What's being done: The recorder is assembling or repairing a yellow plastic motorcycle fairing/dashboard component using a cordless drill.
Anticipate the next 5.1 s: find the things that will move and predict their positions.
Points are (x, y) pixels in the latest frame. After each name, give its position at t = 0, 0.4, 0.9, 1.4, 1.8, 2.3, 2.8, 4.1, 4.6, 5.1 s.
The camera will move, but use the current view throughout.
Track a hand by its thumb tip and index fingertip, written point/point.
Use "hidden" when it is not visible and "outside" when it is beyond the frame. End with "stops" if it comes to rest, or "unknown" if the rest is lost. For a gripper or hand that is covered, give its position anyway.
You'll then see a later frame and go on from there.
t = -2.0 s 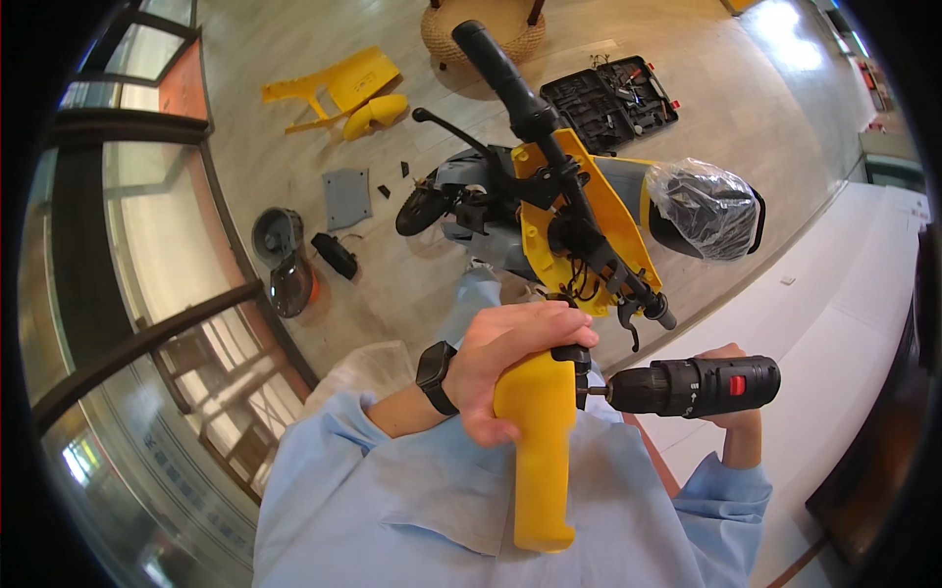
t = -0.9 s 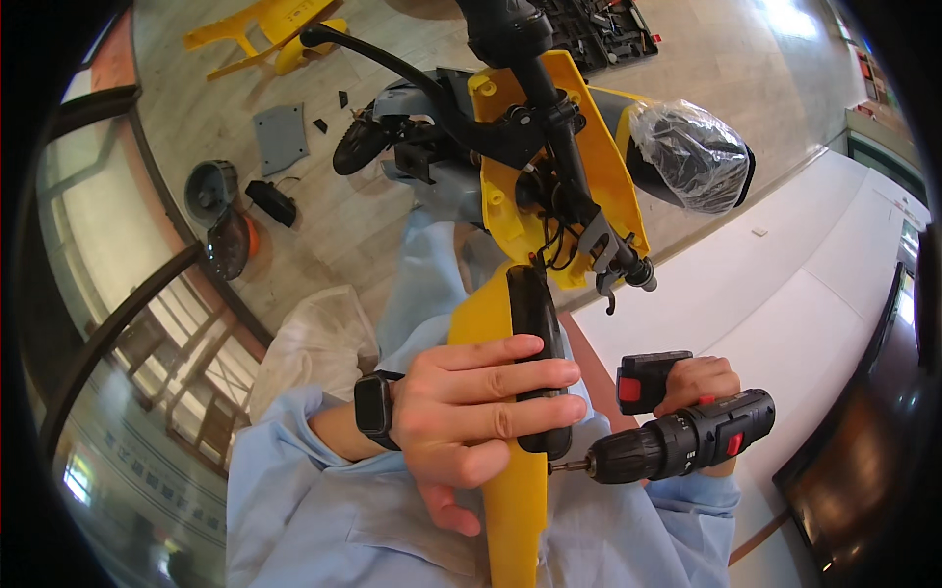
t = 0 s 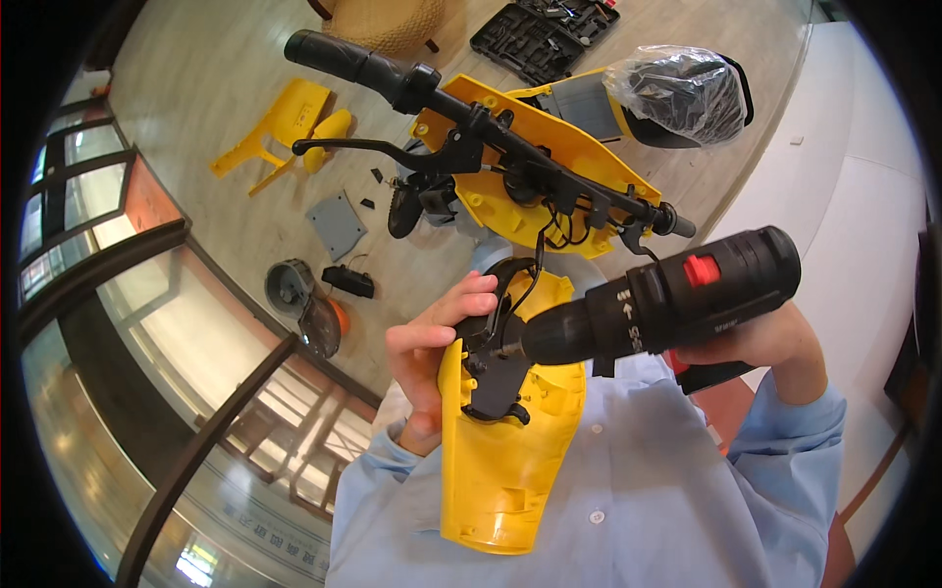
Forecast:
black and red cordless drill: (674, 301) (693, 269) (738, 266) (687, 308) (675, 292) (666, 290) (647, 271) (644, 260) (675, 276) (717, 287)
yellow dashboard fairing: (506, 404) (456, 382) (452, 333) (467, 335) (462, 335) (461, 337) (455, 325) (453, 318) stops
curved black trim piece: (496, 287) (458, 275) (458, 257) (486, 258) (491, 256) (497, 260) (488, 252) (485, 250) stops
left hand: (419, 439)/(451, 330) (384, 333)/(400, 287) (375, 284)/(387, 248) (400, 275)/(417, 241) (389, 270)/(415, 231) (395, 275)/(424, 226) (395, 258)/(422, 223) (393, 255)/(421, 220) (393, 254)/(419, 224) (389, 252)/(416, 214)
right hand: (680, 357)/(667, 312) (695, 337)/(677, 286) (715, 321)/(714, 279) (692, 347)/(690, 321) (688, 331)/(685, 304) (689, 315)/(680, 285) (673, 309)/(660, 279) (674, 304)/(657, 271) (693, 327)/(677, 287) (728, 334)/(722, 300)

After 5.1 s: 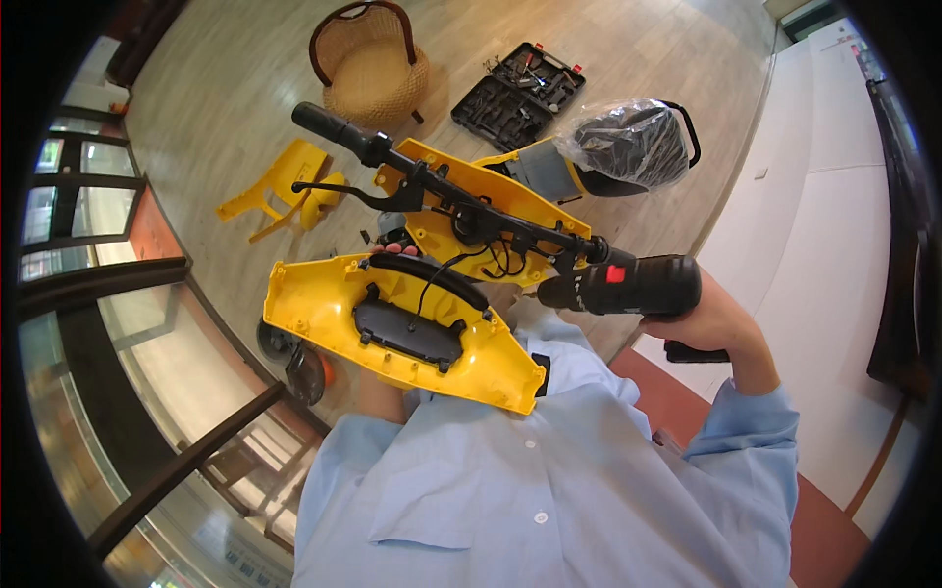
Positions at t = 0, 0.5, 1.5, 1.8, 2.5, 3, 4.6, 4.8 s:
black and red cordless drill: (630, 287) (661, 163) (643, 125) (642, 138) stops
yellow dashboard fairing: (406, 332) hidden hidden hidden (406, 325) (412, 325) (426, 325) (429, 326)
right hand: (649, 328)/(638, 298) (656, 195)/(683, 157) (644, 145)/(656, 122) (541, 259)/(542, 251) (496, 323)/(508, 320) (504, 316)/(512, 313) (419, 252)/(418, 258) (386, 265)/(389, 254)

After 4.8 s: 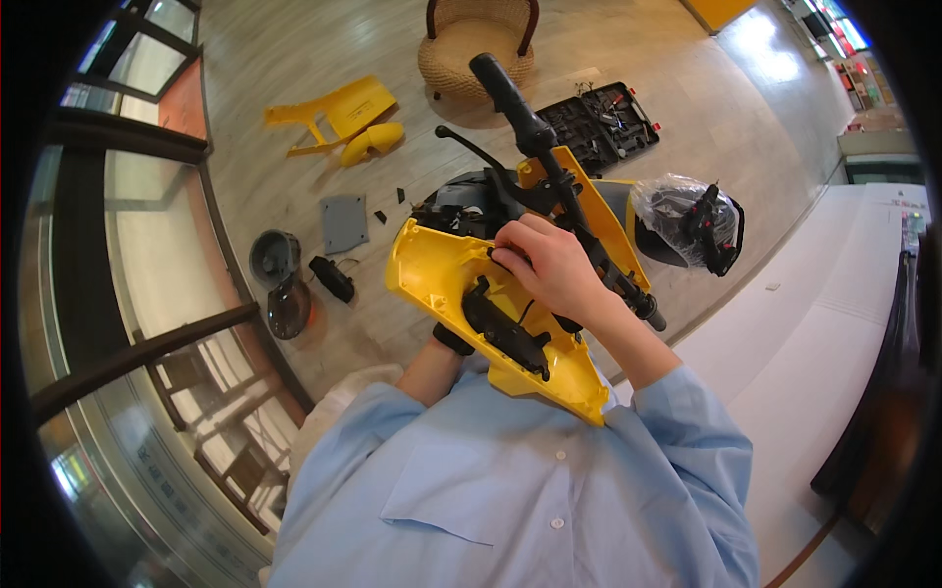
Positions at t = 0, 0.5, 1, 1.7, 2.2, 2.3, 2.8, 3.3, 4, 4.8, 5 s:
curved black trim piece: (536, 288) (550, 293) (554, 292) (555, 300) (554, 304) (551, 302) (552, 304) (554, 301) (544, 296) (533, 291) (532, 290)
left hand: (456, 257)/(497, 242) (466, 258)/(501, 244) (461, 256)/(508, 245) (455, 260)/(506, 249) (460, 260)/(505, 251) (461, 260)/(505, 251) (458, 263)/(503, 254) (456, 265)/(507, 256) (466, 259)/(507, 250) (475, 251)/(520, 252) (479, 253)/(524, 257)
right hand: (501, 254)/(505, 245) (502, 252)/(506, 243) (506, 256)/(515, 248) (507, 250)/(519, 246) (514, 255)/(519, 249) (512, 255)/(519, 248) (510, 264)/(513, 254) (515, 262)/(511, 251) (567, 244)/(565, 251) (559, 322)/(571, 322) (560, 319)/(575, 321)

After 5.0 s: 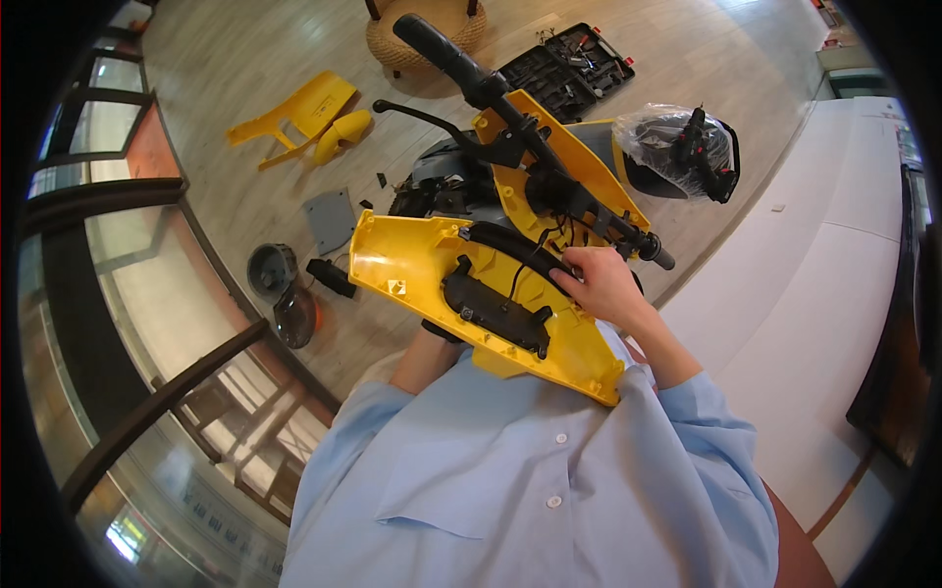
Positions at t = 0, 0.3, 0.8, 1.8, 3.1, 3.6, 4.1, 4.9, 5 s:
yellow dashboard fairing: (490, 307) (492, 312) (507, 315) (515, 332) (522, 336) stops
curved black trim piece: (520, 250) (523, 253) (526, 251) (523, 280) stops
left hand: (454, 223)/(503, 217) (458, 224)/(508, 220) (420, 238)/(478, 239) (471, 300)/(474, 273) (459, 306)/(456, 285) (455, 305)/(451, 285) (452, 320)/(452, 289) (470, 303)/(467, 287) (475, 304)/(472, 282)
right hand: (556, 276)/(572, 274) (557, 277)/(573, 275) (566, 270)/(574, 264) (574, 302)/(585, 290) (575, 317)/(591, 311) (574, 322)/(590, 305) (577, 321)/(595, 306) (570, 309)/(574, 292) (573, 307)/(577, 294)

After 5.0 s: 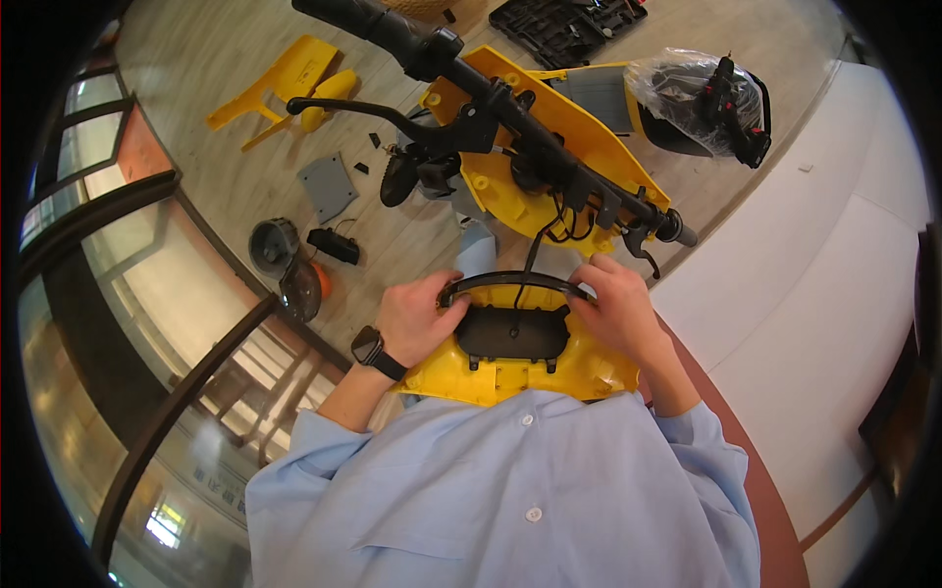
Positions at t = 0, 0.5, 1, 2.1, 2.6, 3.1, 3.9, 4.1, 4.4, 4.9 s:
curved black trim piece: (515, 278) (541, 287) (599, 296) (709, 311) (562, 295) (561, 295) (549, 278) (549, 272) stops
left hand: (460, 300)/(456, 275) (472, 298)/(471, 277) (474, 295)/(472, 277) (483, 279)/(486, 255) (489, 273)/(497, 248) (507, 268)/(508, 249) (502, 280)/(510, 247) stops
right hand: (573, 299)/(578, 284) (602, 310)/(595, 296) (643, 327)/(622, 308) (748, 307)/(745, 295) (525, 259)/(544, 257) (505, 275)/(516, 262) (550, 279)/(554, 272) (554, 277)/(563, 272) stops

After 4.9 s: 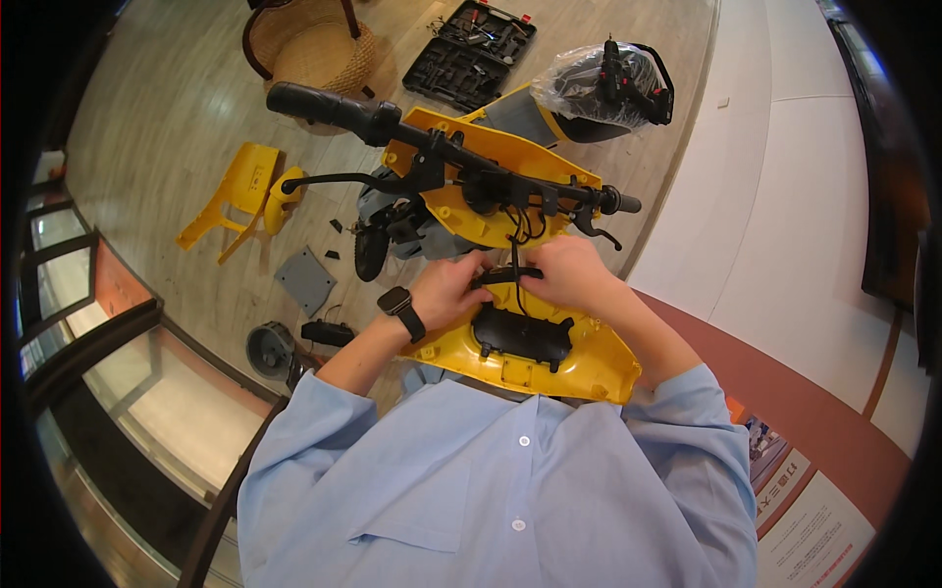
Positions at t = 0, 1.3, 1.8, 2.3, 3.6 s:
right hand: (530, 280)/(542, 272) (532, 287)/(546, 277) (548, 276)/(557, 285) (547, 277)/(559, 282) (548, 299)/(563, 298)

